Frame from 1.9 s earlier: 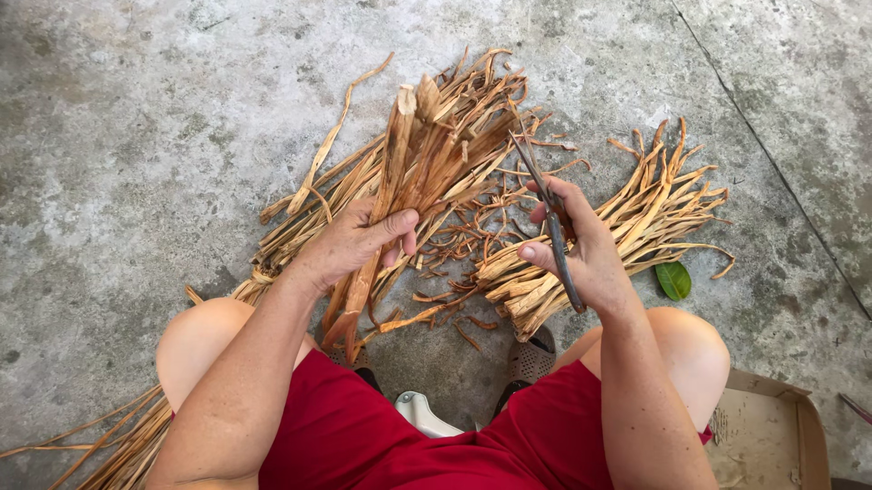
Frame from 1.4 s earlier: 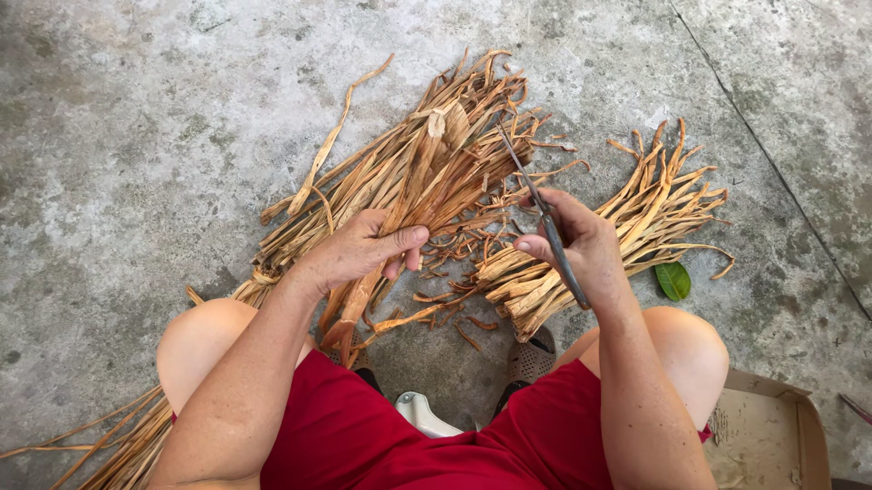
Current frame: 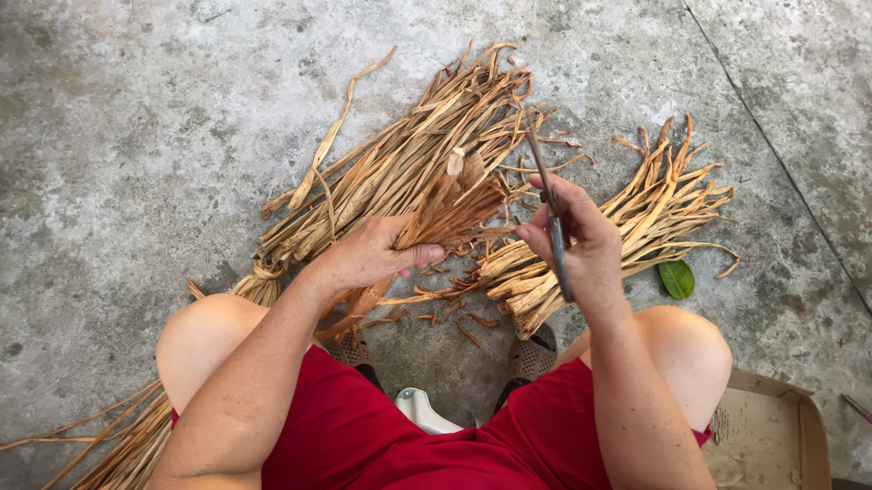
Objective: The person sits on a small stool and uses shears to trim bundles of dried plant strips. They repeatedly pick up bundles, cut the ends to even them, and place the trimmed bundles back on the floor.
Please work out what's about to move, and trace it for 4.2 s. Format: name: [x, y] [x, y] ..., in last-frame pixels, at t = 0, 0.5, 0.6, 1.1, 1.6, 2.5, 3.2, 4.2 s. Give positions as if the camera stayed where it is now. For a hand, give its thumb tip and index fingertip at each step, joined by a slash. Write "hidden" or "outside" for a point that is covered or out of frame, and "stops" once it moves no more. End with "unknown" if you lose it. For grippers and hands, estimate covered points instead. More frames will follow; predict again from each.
metal shears: [550, 207] [584, 180] [580, 182] [515, 233] [524, 221] [570, 196] [510, 220] [715, 162]
handful of dried plant strips: [416, 231] [419, 228] [419, 230] [399, 209] [393, 204] [394, 211] [423, 231] [555, 189]
left hand: [442, 254]/[434, 242] [448, 242]/[440, 256] [444, 244]/[435, 258] [427, 209]/[420, 203] [407, 204]/[419, 212] [422, 216]/[419, 216] [435, 254]/[429, 224] [508, 238]/[544, 245]
right hand: [518, 233]/[538, 179] [530, 209]/[555, 167] [528, 209]/[551, 167] [494, 266]/[510, 222] [499, 256]/[511, 216] [538, 222]/[545, 201] [495, 243]/[506, 198] [607, 172]/[623, 159]

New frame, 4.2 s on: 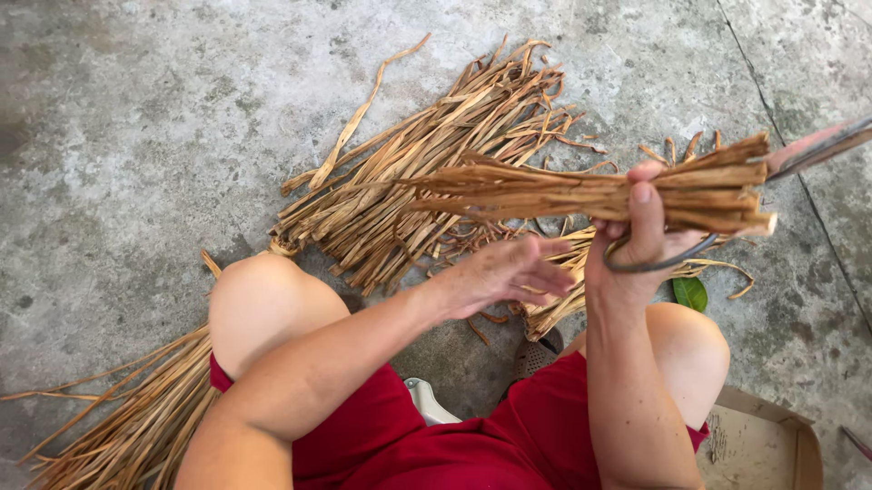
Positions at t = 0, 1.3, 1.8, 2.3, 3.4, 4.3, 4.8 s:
metal shears: [756, 184] [679, 223] [541, 228] [531, 231] [579, 217] [643, 207] [567, 204]
handful of dried plant strips: [586, 195] [333, 113] [413, 156] [438, 171] [401, 152] [427, 210] [425, 279]
left hand: [533, 240]/[567, 250] [333, 80]/[377, 87] [401, 137]/[450, 154] [436, 172]/[423, 217] [395, 151]/[403, 190] [420, 226]/[399, 248] [422, 295]/[440, 311]
right hand: [643, 183]/[659, 172] [666, 223]/[662, 214] [518, 270]/[534, 211] [513, 275]/[525, 217] [571, 242]/[559, 213] [617, 228]/[616, 205] [568, 230]/[548, 202]

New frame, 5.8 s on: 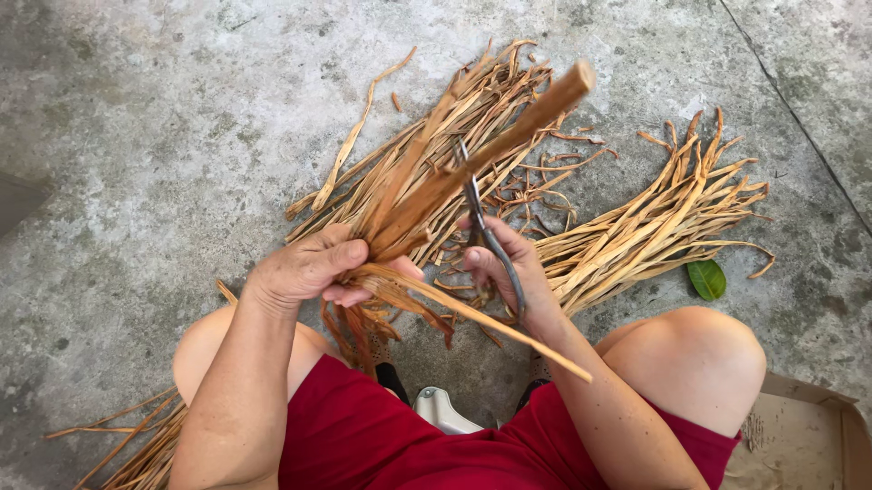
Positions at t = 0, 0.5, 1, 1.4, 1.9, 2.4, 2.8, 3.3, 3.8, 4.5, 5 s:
metal shears: [478, 222] [526, 212] [520, 224] [452, 263] [510, 220] [519, 209] [506, 218] [498, 203] [682, 128] outside outside
handful of dried plant strips: [379, 238] [369, 228] [310, 187] [294, 194] [284, 200] [281, 190] [331, 193] [468, 212] [593, 190] [612, 248] [608, 238]
left hand: [361, 246]/[406, 268] [349, 234]/[389, 262] [287, 161]/[356, 176] [265, 161]/[339, 184] [255, 165]/[328, 194] [251, 157]/[326, 179] [295, 132]/[367, 137] [451, 149]/[465, 117] [547, 294]/[547, 262] [564, 300]/[555, 269] [579, 307]/[556, 258]
right hand: [469, 252]/[460, 224] [495, 241]/[510, 198] [508, 244]/[497, 225] [457, 280]/[437, 267] [486, 235]/[492, 208] [504, 224]/[498, 211] [461, 264]/[485, 207] [457, 243]/[474, 208] [622, 114]/[654, 95] outside outside/[856, 159]

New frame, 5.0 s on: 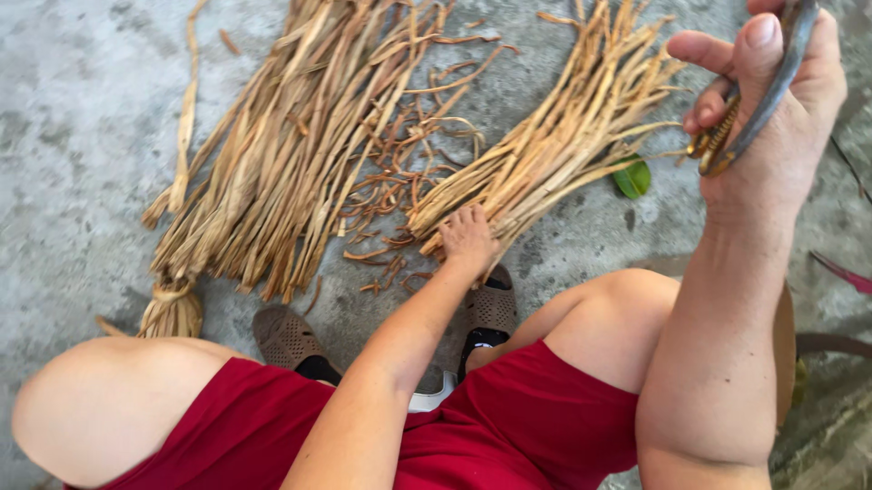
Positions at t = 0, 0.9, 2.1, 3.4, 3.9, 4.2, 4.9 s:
metal shears: [790, 54] outside [391, 141] [398, 107] [408, 130] [407, 136] [415, 86]
handful of dried plant strips: hidden [332, 178] [306, 172] [346, 180] [330, 179] [323, 183] [349, 206]
left hand: [508, 238]/[476, 190] [331, 244]/[308, 226] [268, 124]/[308, 132] [386, 227]/[374, 166] [353, 206]/[307, 151] [355, 217]/[311, 152] [377, 226]/[370, 164]
right hand: [770, 37]/[754, 37] outside [375, 205]/[371, 119] [368, 162]/[366, 130] [417, 182]/[390, 92] [419, 190]/[387, 102] [372, 164]/[384, 73]

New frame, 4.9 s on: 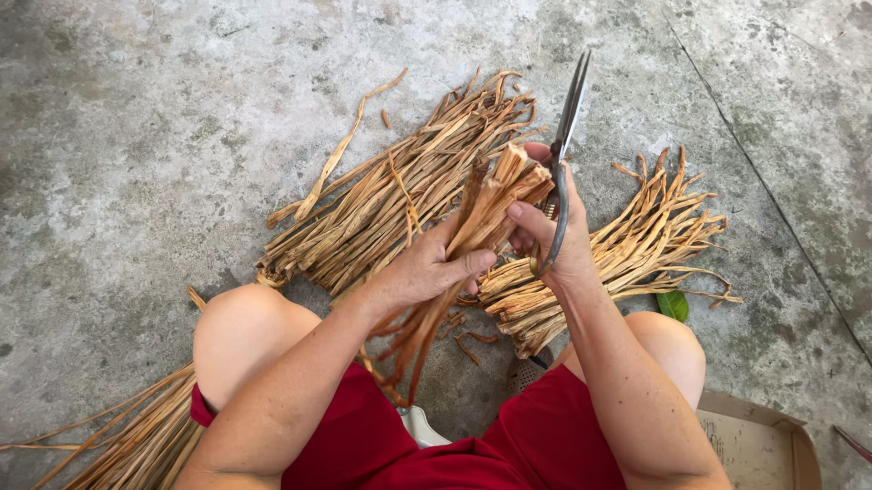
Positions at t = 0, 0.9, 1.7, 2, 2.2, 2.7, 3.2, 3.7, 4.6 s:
metal shears: [559, 163] [561, 170] [554, 219] [528, 230] [526, 227] [554, 201] [556, 202] [518, 220] [532, 168]
handful of dried plant strips: [470, 238] [441, 237] [406, 218] [414, 224] [427, 239] [418, 224] [423, 236] [427, 245] [479, 226]
left hand: [492, 258]/[489, 215] [454, 241]/[456, 177] [429, 213]/[410, 158] [437, 224]/[423, 167] [450, 241]/[446, 176] [438, 227]/[428, 178] [453, 260]/[449, 227] [453, 262]/[445, 227] [502, 244]/[491, 209]
right hand: [511, 207]/[531, 152] [501, 203]/[539, 153] [522, 245]/[528, 193] [509, 264]/[511, 224] [505, 259]/[511, 219] [530, 222]/[527, 212] [526, 231]/[537, 175] [511, 261]/[522, 199] [478, 207]/[513, 151]

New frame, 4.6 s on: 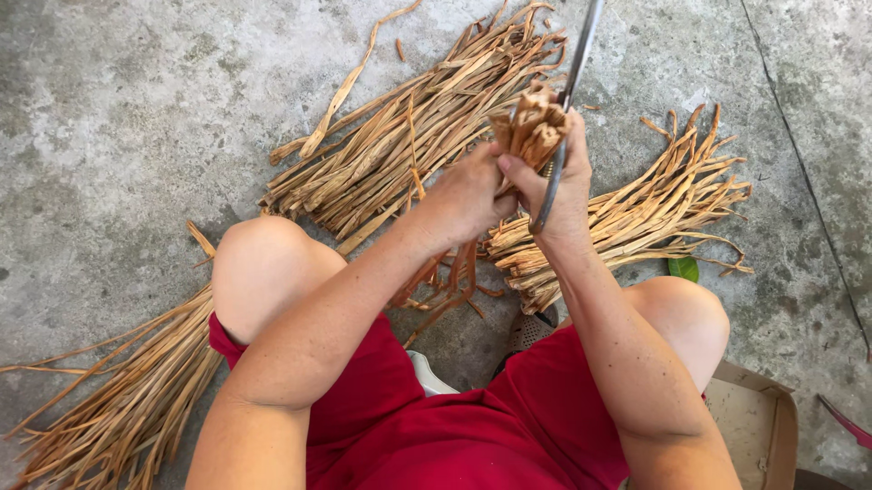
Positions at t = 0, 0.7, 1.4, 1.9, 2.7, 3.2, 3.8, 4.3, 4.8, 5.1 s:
metal shears: [563, 116] [618, 232] [498, 292] [586, 202] [519, 196] [631, 161] [555, 225] [527, 222] [521, 220] [515, 195]
handful of dried plant strips: [497, 177] [482, 187] [391, 152] [349, 107] [445, 166] [399, 161] [373, 221] [406, 250] [327, 217] [390, 251]
left hand: [519, 198]/[510, 160] [450, 95]/[467, 113] [342, 6]/outside [374, 54]/[379, 88] [479, 169]/[467, 162] [408, 149]/[415, 179] [357, 232]/[392, 243] [405, 261]/[427, 275] [287, 210]/[338, 166] [384, 267]/[397, 276]
right hand: [499, 156]/[543, 95] [557, 244]/[569, 178] [475, 312]/[463, 271] [560, 222]/[578, 174] [504, 241]/[528, 177] [621, 187]/[610, 158] [550, 259]/[529, 214] [532, 255]/[505, 220] [529, 253]/[497, 221] [520, 225]/[497, 195]

